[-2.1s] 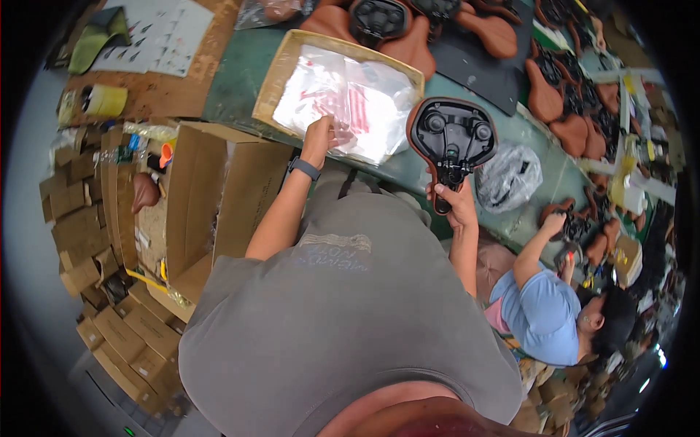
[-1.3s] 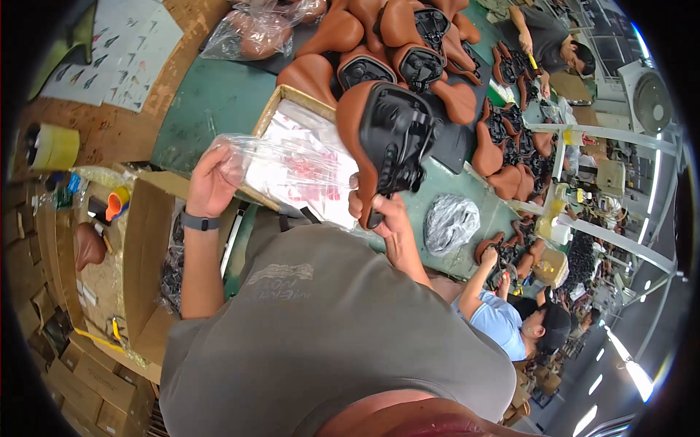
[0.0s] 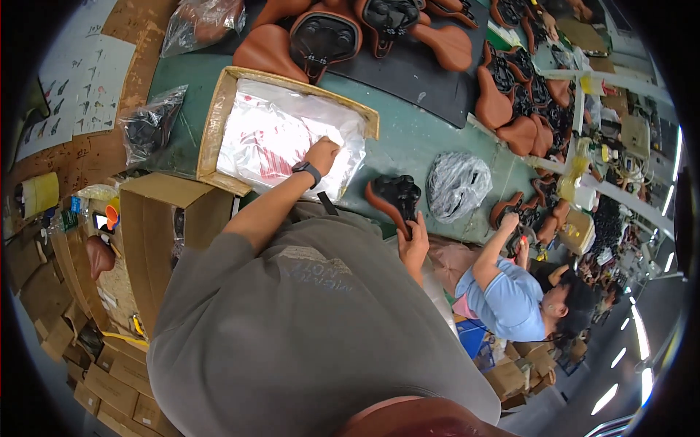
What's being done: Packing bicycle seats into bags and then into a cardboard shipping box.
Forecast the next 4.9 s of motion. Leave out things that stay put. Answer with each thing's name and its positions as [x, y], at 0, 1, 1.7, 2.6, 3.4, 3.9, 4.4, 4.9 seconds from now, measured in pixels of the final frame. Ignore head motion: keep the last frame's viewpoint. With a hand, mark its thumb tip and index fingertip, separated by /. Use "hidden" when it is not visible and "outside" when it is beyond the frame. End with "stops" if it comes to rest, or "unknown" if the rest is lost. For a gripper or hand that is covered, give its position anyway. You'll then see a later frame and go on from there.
brown bicycle seat: [394, 201] [295, 163] [239, 82] hidden hidden [166, 67] stops
brown bicycle seat: [325, 42] [325, 42] [325, 42] hidden [379, 205] [389, 179] [309, 131] [324, 129]
clear plastic bag: [290, 142] [274, 148] [215, 100] hidden hidden [166, 64] stops
clear plastic bag: hidden hidden hidden hidden [255, 97] [281, 129] [277, 152] [277, 154]
left hand: [339, 151]/[336, 149] [307, 207]/[302, 198] [116, 105]/[114, 90] [335, 119]/[335, 115] [309, 135]/[307, 126] [285, 141]/[282, 145] [289, 169]/[298, 165] [266, 169]/[277, 165]
right hand: [403, 227]/[414, 218] [320, 204]/[314, 191] [291, 88]/[306, 77] [268, 66]/[292, 50] [384, 265]/[378, 235] [369, 237]/[382, 208] [303, 198]/[303, 168] [309, 201]/[304, 175]

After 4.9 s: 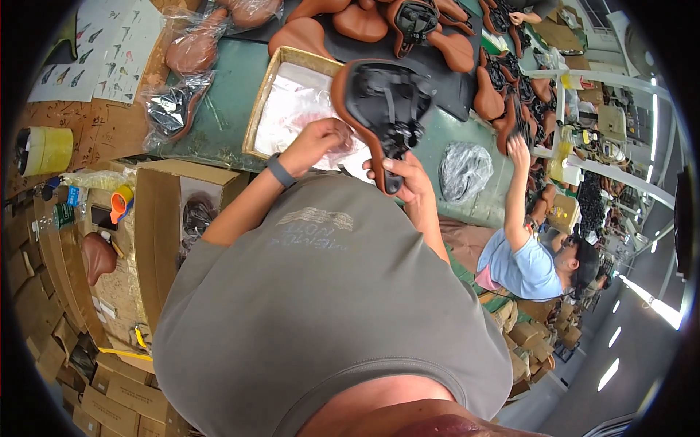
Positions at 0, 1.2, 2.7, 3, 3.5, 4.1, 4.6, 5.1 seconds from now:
brown bicycle seat: [383, 107] [217, 130] stops
brown bicycle seat: hidden [396, 84] [411, 88] [381, 68] [261, 3] hidden hidden [241, 65]
brown bicycle seat: [416, 22] [416, 22] [416, 22] [416, 22] [422, 26] [423, 180] [424, 153] [437, 119]
clear plastic bag: [323, 133] [216, 130] stops
clear plastic bag: hidden [338, 108] [325, 81] [382, 21] [251, 8] hidden hidden [241, 65]
clear plastic bag: hidden hidden hidden hidden [362, 79] [322, 110] [314, 102] [330, 126]
left hand: [338, 135]/[347, 133] [380, 102]/[376, 100] [305, 74]/[315, 77] [401, 39]/[406, 34] [267, 25]/[249, 19] [360, 122]/[356, 124] [308, 92]/[303, 91] [311, 119]/[307, 116]
right hand: [386, 161]/[373, 143] [364, 80]/[369, 63] [413, 140]/[411, 106] [397, 104]/[420, 57] [397, 52]/[428, 50] [400, 194]/[409, 192] [399, 172]/[411, 163] [420, 161]/[419, 140]

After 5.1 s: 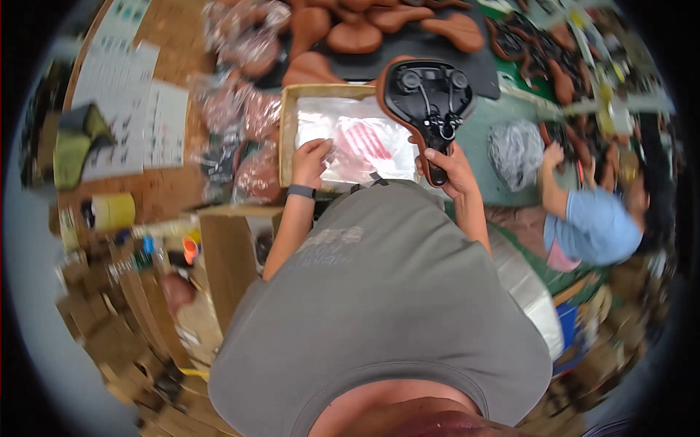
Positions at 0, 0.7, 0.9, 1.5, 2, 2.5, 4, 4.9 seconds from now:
brown bicycle seat: [428, 104] [391, 75] [344, 79] [217, 54] [217, 54] hidden hidden hidden
brown bicycle seat: [401, 75] [401, 75] [401, 75] [434, 78] [460, 181] [396, 98] [266, 77] [266, 77]
brown bicycle seat: [457, 31] [457, 31] [457, 31] [457, 31] [457, 31] [457, 31] [451, 163] [410, 79]
clear plastic bag: [355, 144] [332, 131] [337, 70] [217, 54] [217, 54] hidden hidden hidden
clear plastic bag: hidden hidden hidden [353, 147] [354, 146] [360, 142] [265, 77] [265, 77]
clear plastic bag: hidden hidden hidden hidden hidden hidden [351, 154] [335, 145]
left hand: [329, 143]/[326, 142] [276, 114]/[282, 113] [354, 72]/[357, 67] [403, 116]/[399, 119] [397, 133]/[401, 132] [318, 138]/[323, 132] [395, 135]/[398, 137] [293, 143]/[295, 133]
right hand: [427, 153]/[425, 132] [407, 136]/[395, 120] [377, 102]/[374, 68] [412, 79]/[418, 62] [461, 197]/[453, 204] [409, 126]/[398, 129] [451, 199]/[473, 175] [409, 126]/[406, 113]

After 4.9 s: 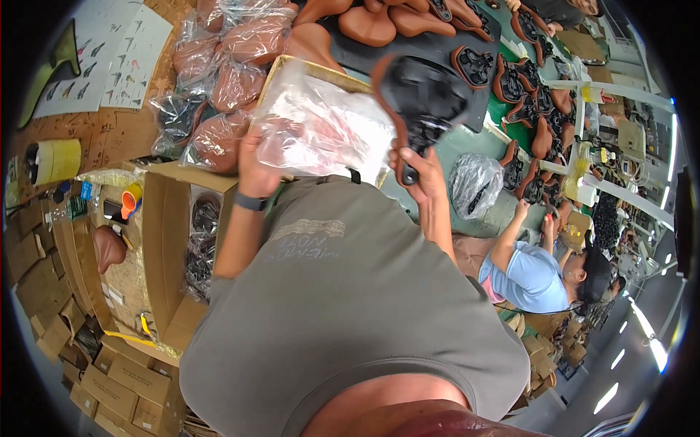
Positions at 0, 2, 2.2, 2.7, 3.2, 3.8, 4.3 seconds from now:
brown bicycle seat: [421, 104] [185, 79] stops
brown bicycle seat: hidden [434, 110] [431, 120] [440, 135] [422, 215] [413, 157] [375, 148]
clear plastic bag: [306, 129] [187, 72] stops
clear plastic bag: hidden [320, 131] [320, 131] [339, 136] [320, 134] [348, 148] [363, 103]
left hand: [276, 130]/[281, 119] [351, 147]/[355, 137] [362, 138]/[359, 125] [378, 173]/[380, 168] [372, 152]/[363, 151] [359, 187]/[350, 181] [365, 103]/[362, 103]
right hand: [403, 151]/[401, 133] [442, 136]/[466, 136] [423, 171]/[434, 162] [416, 139]/[443, 152] [419, 240]/[408, 227] [405, 198]/[399, 182] [406, 191]/[436, 139]

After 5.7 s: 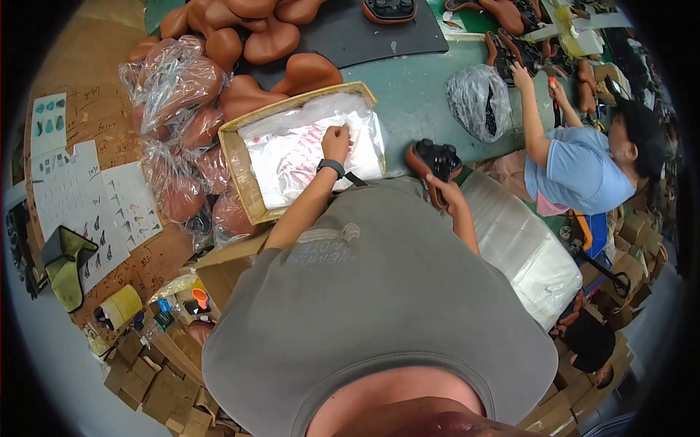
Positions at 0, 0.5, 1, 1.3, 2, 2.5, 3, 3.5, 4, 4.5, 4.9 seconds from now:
brown bicycle seat: [433, 165] [420, 124] [455, 173] [448, 157] [364, 98] [324, 109] [171, 118] [157, 148] stops
brown bicycle seat: [245, 97] [245, 97] [245, 97] [245, 97] [245, 97] [245, 97] [245, 97] [242, 99] [401, 78] [436, 150] [434, 145]
clear plastic bag: [306, 153] [310, 150] [315, 138] [321, 148] [292, 143] [297, 122] [180, 122] [157, 148] stops
clear plastic bag: hidden hidden hidden hidden hidden hidden hidden [289, 147] [304, 157] [313, 159] [334, 172]
left hand: [345, 124]/[348, 135] [353, 134]/[350, 136] [353, 114]/[353, 118] [321, 130]/[323, 129] [234, 179]/[237, 176] [338, 184]/[342, 183] [175, 151]/[182, 140] [282, 135]/[257, 146] [356, 154]/[360, 151] [366, 140]/[362, 140] [355, 183]/[355, 175]
right hand: [431, 175]/[440, 175] [419, 167]/[423, 151] [433, 215]/[451, 195] [431, 206]/[447, 178] [368, 141]/[351, 132] [359, 152]/[359, 102] [282, 139]/[262, 115] [264, 111]/[263, 77] [429, 131]/[419, 105] [444, 182]/[446, 158] [456, 186]/[439, 171]

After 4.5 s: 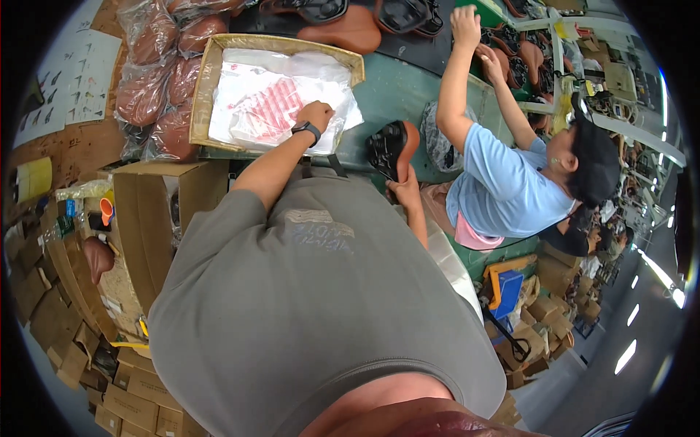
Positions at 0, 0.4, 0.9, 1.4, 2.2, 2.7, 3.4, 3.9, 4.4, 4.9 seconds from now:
brown bicycle seat: [173, 135] [173, 135] [173, 135] [173, 135] [173, 135] [173, 135] [173, 135] [173, 135] [128, 142] [140, 294]
brown bicycle seat: [140, 96] [140, 96] [140, 96] [140, 96] [140, 96] [140, 96] [140, 96] [140, 96] [140, 96] [151, 83]
brown bicycle seat: [393, 151] [399, 134] [220, 149] [149, 210] [141, 283] [184, 193] [207, 158] [208, 166] [175, 178] [175, 178]
clear plastic bag: [173, 135] [173, 135] [173, 135] [173, 135] [173, 135] [173, 135] [173, 135] [173, 135] [126, 142] [142, 285]
clear plastic bag: [140, 94] [140, 94] [140, 94] [140, 94] [140, 94] [140, 94] [140, 94] [140, 94] [140, 94] [151, 82]
clear plastic bag: [276, 107] [296, 113] [228, 236] [112, 264] [146, 274] [185, 198] [207, 159] [207, 166] [175, 178] [175, 178]
left hand: [333, 113]/[329, 112] [310, 134]/[313, 127] [191, 245]/[193, 241] [137, 272]/[137, 269] [156, 286]/[161, 279] [174, 198]/[172, 192] [219, 141]/[226, 170] [201, 174]/[203, 175] [146, 187]/[156, 186] [146, 298]/[146, 277]
right hand: [386, 183]/[398, 164] [403, 182]/[391, 164] [260, 194]/[247, 171] [189, 214]/[149, 187] [213, 110]/[189, 97] [206, 106]/[178, 100] [212, 102]/[187, 92] [208, 108]/[184, 98] [156, 141]/[142, 108] [161, 74]/[140, 65]

